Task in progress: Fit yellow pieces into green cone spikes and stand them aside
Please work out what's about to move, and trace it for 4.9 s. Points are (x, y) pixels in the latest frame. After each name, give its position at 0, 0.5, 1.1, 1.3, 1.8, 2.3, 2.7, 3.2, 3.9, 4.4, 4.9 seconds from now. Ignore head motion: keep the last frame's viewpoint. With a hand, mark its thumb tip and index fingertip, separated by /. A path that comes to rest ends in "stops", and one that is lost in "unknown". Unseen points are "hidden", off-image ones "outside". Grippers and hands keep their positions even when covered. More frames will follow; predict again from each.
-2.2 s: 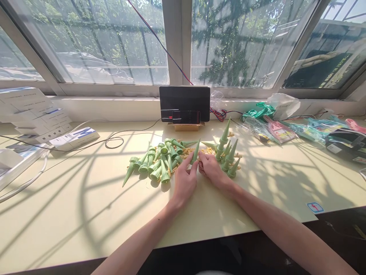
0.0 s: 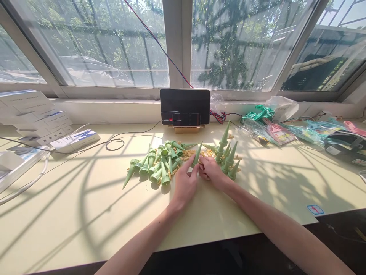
green cone spike: (197, 155) (195, 156) (195, 155) (196, 155) (196, 154) (195, 155) (195, 155) (194, 157) (194, 165) (193, 165) (194, 168)
left hand: (198, 166)/(196, 154) (197, 163)/(201, 157) (193, 163)/(200, 167) (194, 164)/(200, 161) (194, 162)/(200, 163) (194, 169)/(196, 173) (194, 163)/(198, 172) (199, 163)/(196, 158) (197, 170)/(195, 162) (196, 166)/(194, 162) (203, 176)/(203, 182)
right hand: (197, 156)/(205, 166) (198, 154)/(201, 169) (195, 160)/(205, 168) (196, 160)/(204, 168) (195, 160)/(205, 168) (192, 165)/(203, 170) (194, 161)/(205, 167) (198, 153)/(204, 165) (200, 164)/(203, 170) (200, 163)/(202, 170) (200, 152)/(202, 161)

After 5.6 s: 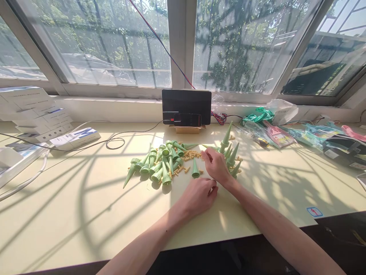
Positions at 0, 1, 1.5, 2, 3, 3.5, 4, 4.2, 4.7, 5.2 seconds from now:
right hand: (203, 152)/(207, 160) (201, 150)/(196, 150) (200, 154)/(195, 157) (200, 154)/(195, 157) (201, 155)/(196, 157) (199, 154)/(195, 154) (200, 152)/(196, 151) (200, 152)/(196, 151) (198, 152)/(193, 153) (198, 155)/(193, 157)

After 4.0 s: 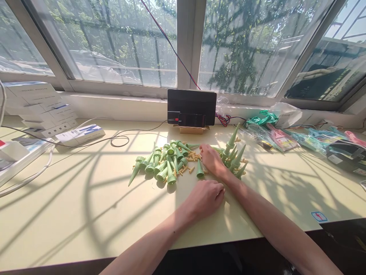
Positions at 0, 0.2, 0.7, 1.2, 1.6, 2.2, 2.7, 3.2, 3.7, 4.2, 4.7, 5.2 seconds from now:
left hand: (220, 190)/(215, 201) (220, 191)/(215, 201) (220, 191)/(215, 202) (219, 191)/(215, 203) (218, 191)/(215, 202) (218, 190)/(214, 201) (211, 169)/(207, 184) (197, 168)/(196, 155) (200, 172)/(202, 165) (202, 173)/(202, 164) (198, 170)/(198, 161) (201, 165)/(200, 163)
right hand: (204, 153)/(200, 151) (204, 152)/(199, 151) (201, 152)/(196, 153) (202, 155)/(197, 157) (202, 155)/(201, 162) (201, 155)/(201, 162) (201, 155)/(205, 163) (203, 152)/(205, 161) (202, 153)/(205, 162) (202, 153)/(204, 162) (202, 152)/(203, 160) (203, 152)/(202, 159)

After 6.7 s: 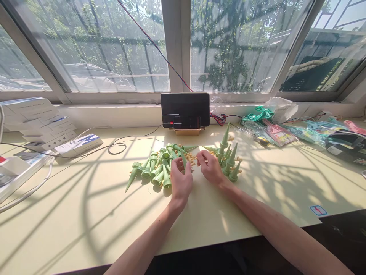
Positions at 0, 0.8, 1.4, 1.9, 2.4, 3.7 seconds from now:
right hand: (197, 153)/(199, 162) (195, 155)/(197, 165) (195, 155)/(198, 164) (192, 158)/(196, 168) (190, 162)/(192, 166) (191, 159)/(199, 169)

